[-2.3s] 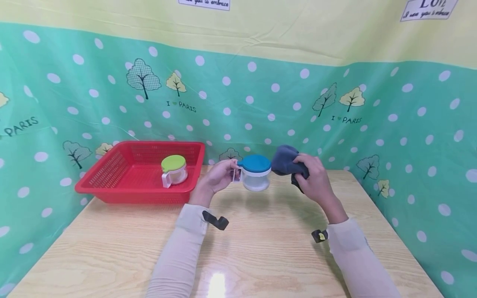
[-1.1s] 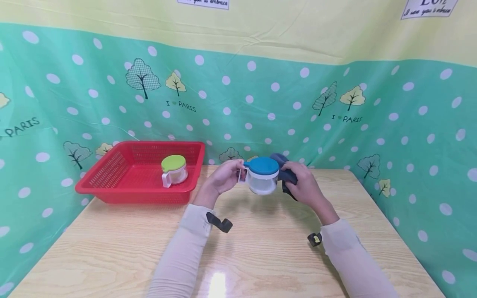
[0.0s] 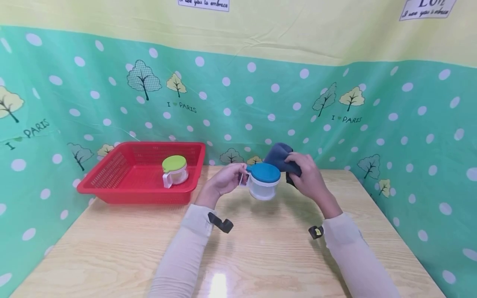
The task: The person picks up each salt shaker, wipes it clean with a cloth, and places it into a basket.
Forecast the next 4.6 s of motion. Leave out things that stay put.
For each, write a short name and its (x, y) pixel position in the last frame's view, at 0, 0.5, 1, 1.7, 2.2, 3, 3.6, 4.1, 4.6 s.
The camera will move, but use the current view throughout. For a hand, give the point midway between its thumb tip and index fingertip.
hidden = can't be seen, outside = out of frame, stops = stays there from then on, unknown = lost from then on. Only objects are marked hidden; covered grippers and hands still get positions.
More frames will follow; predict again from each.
salt shaker with blue lid: (263, 181) (261, 181) (260, 179) (258, 178) (257, 178) (257, 179) (255, 176) (259, 181) (257, 180)
dark gray cloth: (282, 159) (279, 155) (276, 154) (269, 156) (266, 158) (269, 164) (282, 165) (276, 163) (267, 161)
right hand: (287, 167) (286, 162) (282, 162) (275, 165) (275, 166) (277, 168) (288, 167) (282, 165) (272, 166)

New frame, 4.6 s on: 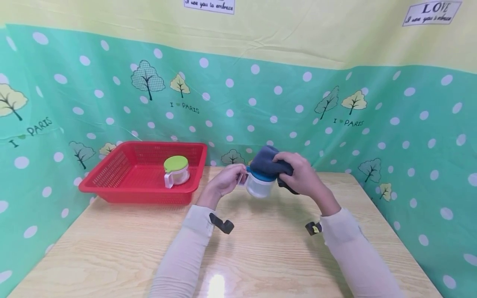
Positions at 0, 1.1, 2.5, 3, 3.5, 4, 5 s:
dark gray cloth: (269, 163) (267, 176) (280, 173) (280, 170) (277, 163) (273, 159) (269, 156)
right hand: (275, 168) (274, 188) (285, 182) (284, 179) (279, 173) (278, 170) (275, 164)

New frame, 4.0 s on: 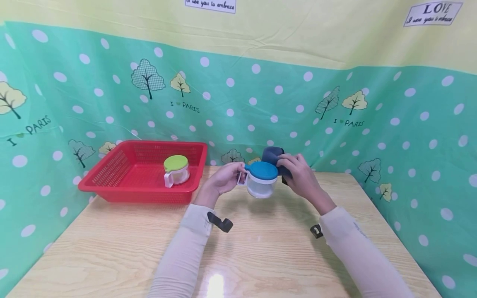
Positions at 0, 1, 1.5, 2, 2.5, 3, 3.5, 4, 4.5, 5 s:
salt shaker with blue lid: (261, 180) (262, 183) (262, 183) (260, 183) (259, 180) (257, 180) (255, 179) (254, 181) (243, 171) (249, 166)
dark gray cloth: (274, 159) (270, 155) (267, 154) (263, 154) (261, 154) (260, 158) (259, 159) (255, 164) (255, 172) (256, 179)
right hand: (278, 170) (276, 164) (274, 162) (270, 162) (268, 164) (268, 168) (268, 170) (263, 174) (262, 183) (263, 190)

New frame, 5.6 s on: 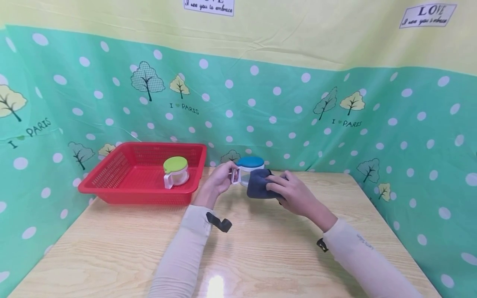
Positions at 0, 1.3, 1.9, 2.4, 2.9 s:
salt shaker with blue lid: (250, 170) (255, 177) (253, 175) (244, 167) (219, 157)
dark gray cloth: (260, 185) (277, 174) (278, 173) (286, 171) (300, 173)
left hand: (235, 168) (236, 171) (233, 169) (225, 164) (199, 158)
right hand: (269, 194) (282, 182) (283, 180) (292, 177) (304, 177)

